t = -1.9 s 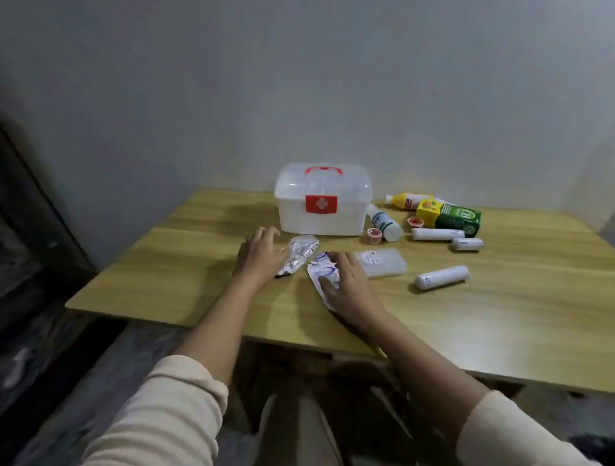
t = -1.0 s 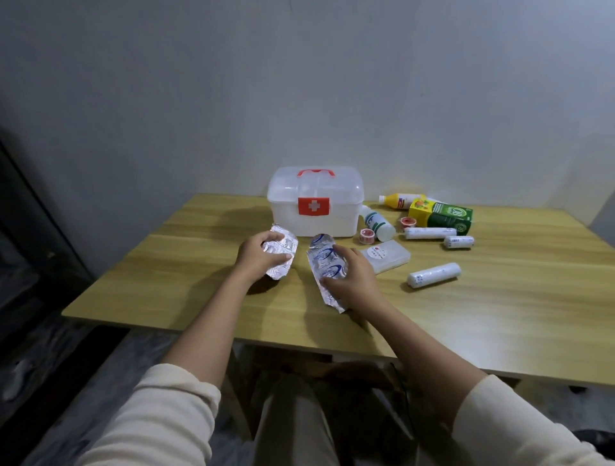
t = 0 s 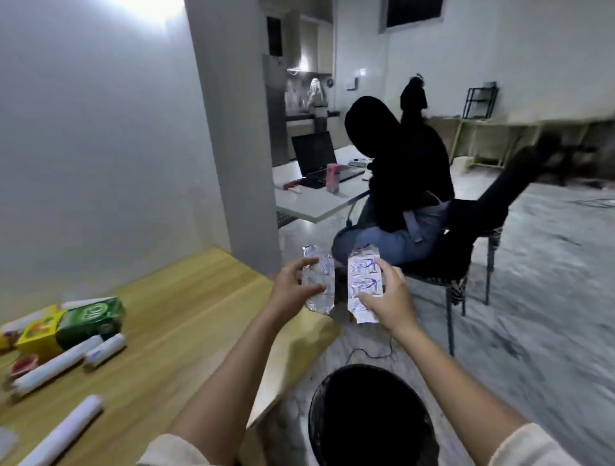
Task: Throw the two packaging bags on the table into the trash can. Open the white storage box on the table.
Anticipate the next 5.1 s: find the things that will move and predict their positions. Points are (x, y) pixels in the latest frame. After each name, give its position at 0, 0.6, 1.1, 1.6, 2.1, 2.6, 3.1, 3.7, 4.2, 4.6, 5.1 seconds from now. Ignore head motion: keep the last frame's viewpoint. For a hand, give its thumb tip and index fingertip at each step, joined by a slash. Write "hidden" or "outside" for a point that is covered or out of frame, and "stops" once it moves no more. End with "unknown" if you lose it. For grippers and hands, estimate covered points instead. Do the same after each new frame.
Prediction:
silver foil packaging bag: (319, 280) (380, 395) (349, 433) outside outside hidden hidden hidden hidden hidden hidden
white and blue packaging bag: (364, 283) (423, 394) (387, 424) hidden hidden hidden hidden hidden hidden hidden hidden
left hand: (319, 290)/(315, 264) (385, 393)/(384, 371) (361, 419)/(355, 400) (376, 394)/(368, 374) (377, 322)/(368, 304) (73, 349)/(63, 318) outside outside outside outside outside
right hand: (357, 297)/(369, 261) (423, 402)/(432, 378) (399, 426)/(407, 403) (409, 402)/(417, 386) (407, 317)/(412, 295) (133, 335)/(136, 302) outside outside outside outside outside

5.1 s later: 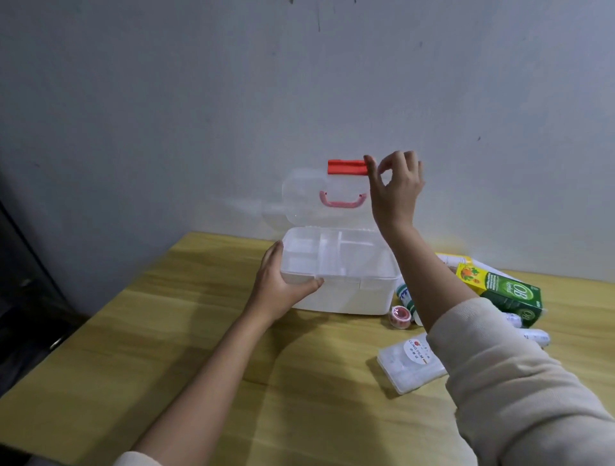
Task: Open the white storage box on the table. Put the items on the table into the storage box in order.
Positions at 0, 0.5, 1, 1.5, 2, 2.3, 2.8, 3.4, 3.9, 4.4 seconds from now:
white storage box with red latch: (338, 265) (342, 266) (342, 271) (340, 278) stops
green and yellow carton: (500, 292) (500, 292) (500, 292) (500, 292) (488, 285) (487, 263) (390, 251) (373, 265) (356, 274) (356, 275)
right hand: (369, 156)/(378, 174) (396, 199)/(399, 188) (395, 209)/(396, 203) (411, 215)/(410, 207) (466, 293)/(483, 272) (468, 267)/(488, 246) (373, 257)/(378, 225) (371, 271)/(363, 241) (358, 284)/(350, 255) (369, 279)/(348, 264)

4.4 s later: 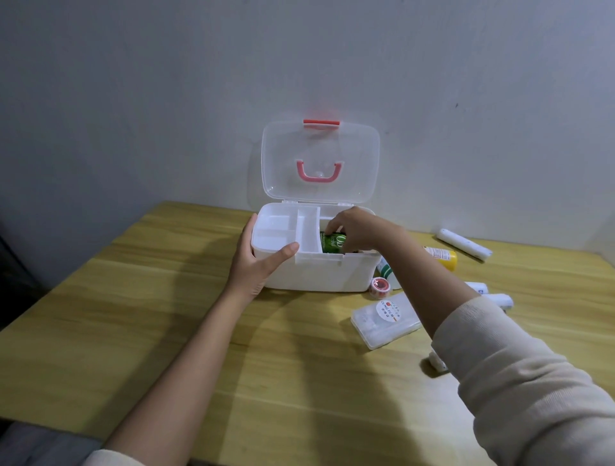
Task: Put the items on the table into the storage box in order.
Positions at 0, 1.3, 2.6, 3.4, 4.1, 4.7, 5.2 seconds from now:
green and yellow carton: (333, 242) (347, 242) stops
flat clear plastic case: (388, 319) (389, 316) (337, 234) (335, 236) (332, 238) (332, 238) hidden
yellow bottle with white cap: (437, 258) (437, 258) (437, 258) (437, 258) (437, 258) (432, 222) (345, 224)
left hand: (299, 247)/(261, 213) (300, 241)/(257, 223) (311, 257)/(279, 209) (311, 255)/(284, 209) (310, 255)/(285, 208) (309, 254)/(283, 207) (316, 256)/(284, 211)
right hand: (346, 246)/(325, 232) (403, 338)/(392, 292) (334, 249)/(337, 218) (339, 250)/(335, 224) (392, 217)/(392, 206) (415, 220)/(422, 203) (332, 218)/(339, 203)

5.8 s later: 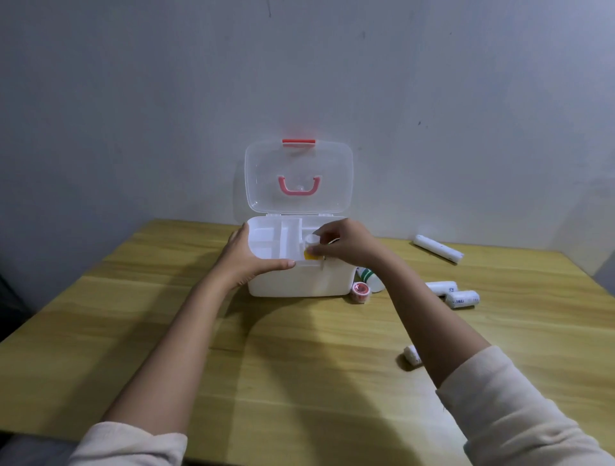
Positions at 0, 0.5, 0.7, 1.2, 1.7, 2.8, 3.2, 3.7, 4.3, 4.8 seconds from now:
white bottle with green label: (369, 279) (370, 274) (372, 273) (373, 207) (336, 234) (335, 245) (335, 246) (341, 245) stops
long white bandage roll: (439, 288) (439, 288) (439, 288) (439, 288) (439, 288) (439, 288) (439, 288) (439, 288) (419, 266) (430, 256)
right hand: (306, 250)/(318, 251) (355, 273)/(366, 263) (358, 268)/(371, 269) (357, 217)/(375, 192) (323, 249)/(331, 227) (326, 252)/(345, 253) (329, 242)/(332, 232) (397, 269)/(413, 226) (404, 277)/(429, 238) (421, 262)/(435, 256)

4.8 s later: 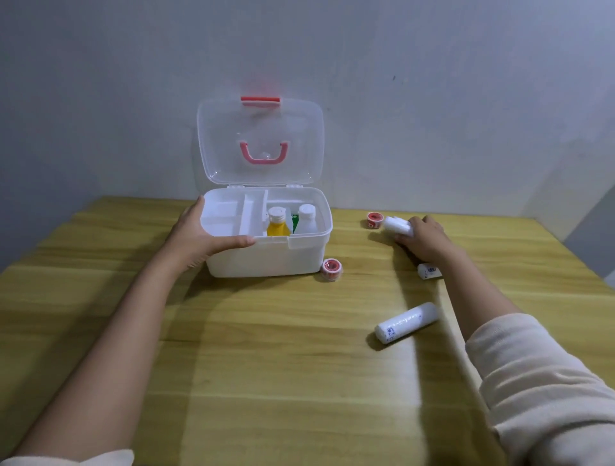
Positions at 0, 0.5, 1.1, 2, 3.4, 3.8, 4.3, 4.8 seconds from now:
long white bandage roll: (404, 229) (352, 157) (320, 171) (323, 196) (309, 201) stops
long white bandage roll: (406, 223) (337, 159) (312, 172) (325, 187) (305, 200) stops
thick white bandage roll: (407, 323) (407, 323) (407, 323) (407, 323) (459, 294) (444, 280) (368, 279) (251, 207)
short white bandage roll: (430, 271) (430, 271) (430, 271) (430, 271) (435, 274) (416, 269) (359, 243) hidden
left hand: (254, 239)/(220, 195) (258, 242)/(230, 198) (260, 242)/(229, 195) (255, 241)/(227, 199) (258, 241)/(222, 209) (257, 241)/(223, 210) (262, 243)/(219, 211) (255, 245)/(208, 207)
right hand: (396, 234)/(410, 228) (329, 160)/(328, 159) (304, 169)/(311, 168) (313, 202)/(320, 192) (407, 275)/(426, 246) (397, 265)/(409, 261) (342, 229)/(350, 256) (273, 133)/(254, 157)

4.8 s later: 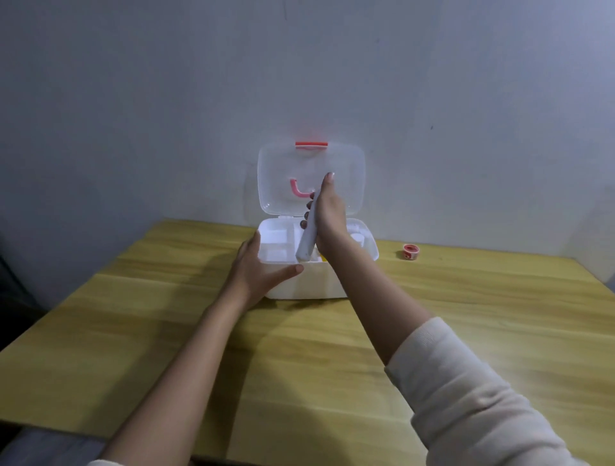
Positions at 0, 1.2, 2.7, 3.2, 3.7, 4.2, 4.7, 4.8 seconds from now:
thick white bandage roll: (309, 233) hidden (307, 251) stops
short white bandage roll: hidden (280, 241) (278, 254) stops
red and white tape roll: (373, 295) (373, 295) (373, 295) (372, 299) (386, 299) (289, 211) (272, 236) (272, 236)
red and white tape roll: (410, 252) (410, 252) (394, 273) (396, 288) (397, 305) (339, 267) (285, 231) (286, 231)
left hand: (310, 266)/(265, 232) (300, 269)/(259, 230) (295, 258)/(261, 229) stops
right hand: (330, 172)/(311, 191) (269, 249)/(275, 237) (384, 275)/(382, 267) (361, 302)/(367, 295) (375, 300)/(382, 302) (274, 211)/(286, 212) (268, 238)/(275, 223) (270, 238)/(277, 225)

